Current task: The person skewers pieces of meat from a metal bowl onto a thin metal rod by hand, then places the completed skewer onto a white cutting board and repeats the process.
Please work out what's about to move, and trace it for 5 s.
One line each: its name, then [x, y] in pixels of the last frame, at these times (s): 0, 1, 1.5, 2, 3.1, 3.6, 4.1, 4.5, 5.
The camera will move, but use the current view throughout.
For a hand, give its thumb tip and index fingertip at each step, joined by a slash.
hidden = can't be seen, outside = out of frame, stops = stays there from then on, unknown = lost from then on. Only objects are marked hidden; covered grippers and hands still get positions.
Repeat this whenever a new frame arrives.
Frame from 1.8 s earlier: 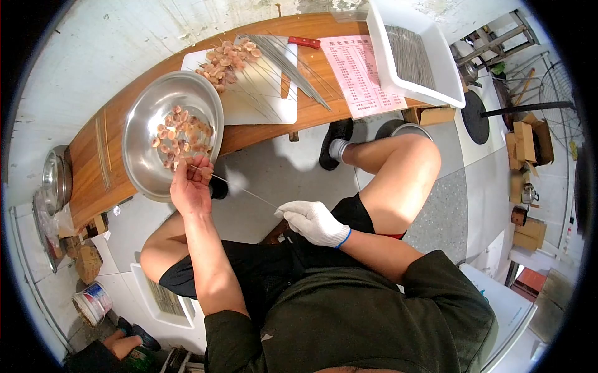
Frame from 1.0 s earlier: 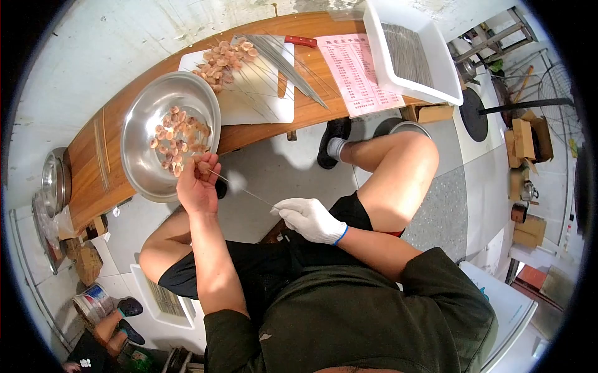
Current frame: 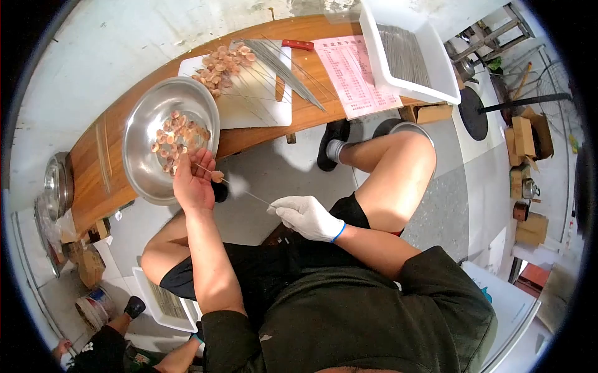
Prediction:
thin metal skewer: [234, 185] [242, 185] [240, 177] [240, 178] [242, 155] stops
pink meat slice: [218, 176] [221, 173] [225, 167] [227, 172] [239, 151] stops
pink meat slice: hidden hidden hidden [220, 168] [232, 144] stops
left hand: [182, 156]/[194, 153] [204, 158]/[214, 156] [219, 160]/[220, 152] [207, 158]/[216, 153] [170, 161]/[166, 159] [153, 149]/[153, 152] [165, 150]/[161, 148] [180, 149]/[176, 143] [190, 144]/[186, 142]
right hand: [280, 211]/[272, 213] [281, 209]/[274, 211] [281, 205]/[274, 207] [282, 206]/[275, 207] [288, 190]/[279, 192] stops

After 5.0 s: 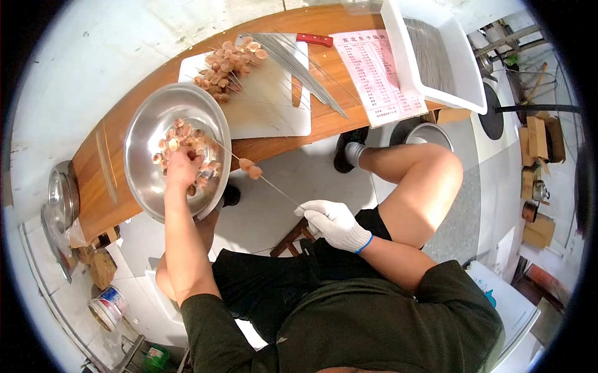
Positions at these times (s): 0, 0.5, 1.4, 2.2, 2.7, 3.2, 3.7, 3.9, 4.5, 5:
thin metal skewer: [259, 175] [261, 173] [247, 206] [243, 215] stops
pink meat slice: [255, 172] [257, 169] [241, 204] [238, 214] stops
pink meat slice: [246, 165] [248, 161] [230, 198] [226, 209] stops
left hand: [198, 157]/[193, 153] [196, 139]/[192, 136] [172, 187]/[177, 176] [171, 188]/[177, 180] [169, 189]/[175, 182] [168, 188]/[176, 183] [171, 188]/[181, 181] [173, 187]/[182, 181] stops

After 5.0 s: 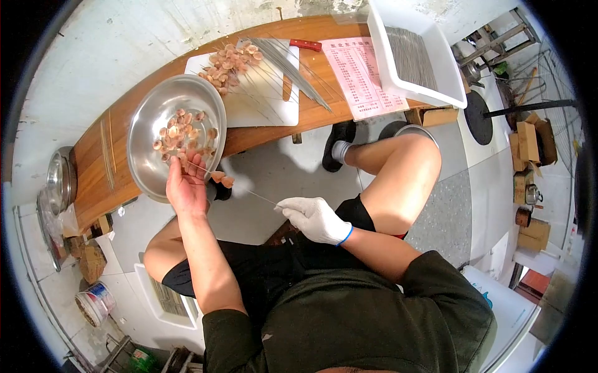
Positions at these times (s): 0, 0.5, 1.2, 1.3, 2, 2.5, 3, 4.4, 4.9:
thin metal skewer: [232, 185] [235, 183] [237, 182] [237, 182] [239, 179] [242, 177] [244, 177] [246, 180] [252, 160]
pink meat slice: [227, 182] [229, 180] [228, 177] [227, 176] [228, 172] hidden hidden [239, 177] [249, 158]
pink meat slice: [218, 176] [220, 174] [218, 172] [218, 172] hidden hidden hidden [230, 172] [241, 151]
pale orange meat slice: [180, 157] [186, 156] [204, 162] [206, 164] [210, 160] [219, 162] [219, 161] [219, 165] [230, 143]
left hand: [174, 158]/[183, 153] [178, 158]/[185, 153] [193, 160]/[204, 157] [197, 160]/[208, 157] [212, 163]/[217, 156] [228, 164]/[227, 155] [215, 162]/[225, 158] [210, 159]/[220, 158] [163, 139]/[168, 135]
right hand: [287, 213]/[281, 210] [287, 214]/[281, 210] [286, 211]/[279, 208] [285, 211]/[278, 208] [287, 206]/[278, 207] [288, 206]/[279, 208] [287, 207]/[280, 208] [290, 206]/[282, 209] [297, 195]/[288, 198]

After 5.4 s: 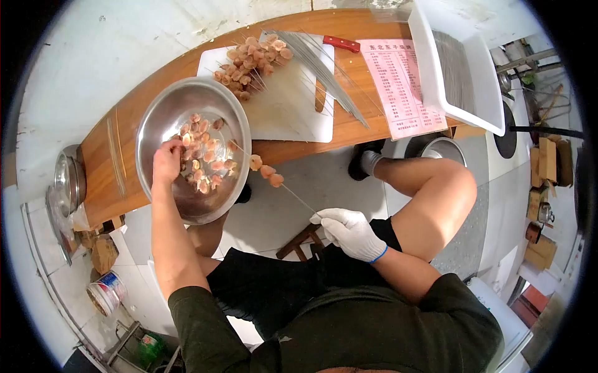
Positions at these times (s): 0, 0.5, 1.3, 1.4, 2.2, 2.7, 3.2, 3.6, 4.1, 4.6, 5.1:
thin metal skewer: [279, 183] [275, 185] [274, 186] [273, 187] [267, 222] [263, 224] [262, 225] [261, 225] [264, 226] stops
pink meat slice: [276, 180] [272, 183] [271, 184] [270, 185] [260, 218] [262, 222] [259, 224] [261, 224] [263, 225] stops
pink meat slice: [267, 172] [263, 175] [262, 177] [260, 177] [249, 213] [250, 216] [248, 220] [249, 220] stops
pale orange meat slice: [255, 162] [251, 166] [250, 167] [248, 168] [234, 206] [235, 211] [232, 214] [235, 214] stops
pale meat slice: hidden hidden [190, 136] [190, 135] [189, 177] [195, 184] [194, 185] [194, 183] [194, 187] [190, 187] [189, 188]
left hand: [177, 146]/[179, 143] [194, 138]/[190, 136] [195, 141]/[191, 132] [190, 142]/[188, 132] [185, 185]/[187, 171] [190, 192]/[187, 177] [187, 193]/[185, 179] [188, 193]/[186, 176] [185, 194]/[189, 181] [181, 193]/[190, 181] [179, 194]/[187, 181]
right hand: [325, 223]/[314, 222] [321, 223]/[312, 224] [320, 225]/[312, 225] [320, 226]/[312, 226] [321, 251]/[312, 245] [322, 255]/[314, 248] stops

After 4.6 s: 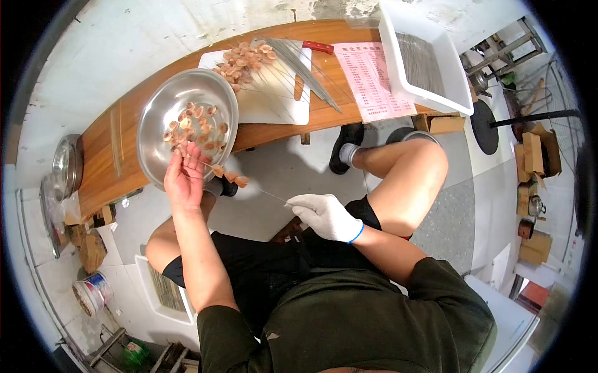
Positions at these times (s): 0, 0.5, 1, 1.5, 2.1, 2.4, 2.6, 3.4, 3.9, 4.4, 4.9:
pale meat slice: [183, 148] [182, 149] [182, 148] [182, 147] [185, 148] [183, 147] [183, 146] [188, 146] [191, 149] [193, 150] [196, 150]
left hand: [175, 153]/[184, 144] [173, 154]/[182, 144] [173, 152]/[181, 144] [171, 151]/[181, 143] [177, 149]/[186, 144] [175, 150]/[186, 142] [174, 151]/[185, 140] [180, 146]/[190, 140] [182, 151]/[192, 145] [185, 151]/[194, 147] [188, 152]/[197, 147]

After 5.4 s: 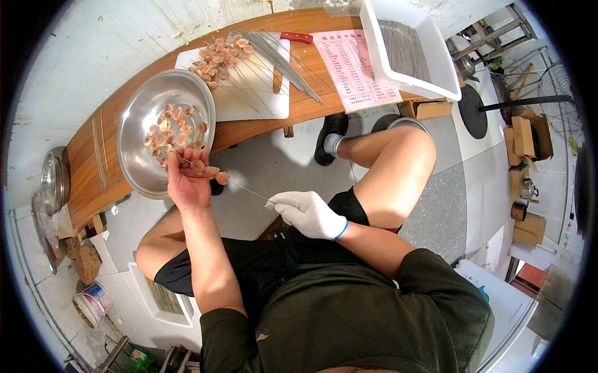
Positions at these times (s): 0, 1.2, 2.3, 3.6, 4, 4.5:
thin metal skewer: [225, 179] [230, 177] [232, 180] [236, 68] hidden hidden
left hand: [170, 156]/[180, 151] [179, 159]/[190, 153] [184, 158]/[191, 148] [118, 134]/[127, 126] [121, 132]/[131, 124] [128, 125]/[137, 118]
right hand: [279, 207]/[270, 207] [280, 205]/[272, 204] [282, 208]/[273, 210] [265, 70]/[270, 73] [291, 70]/[298, 71] [294, 61]/[298, 66]

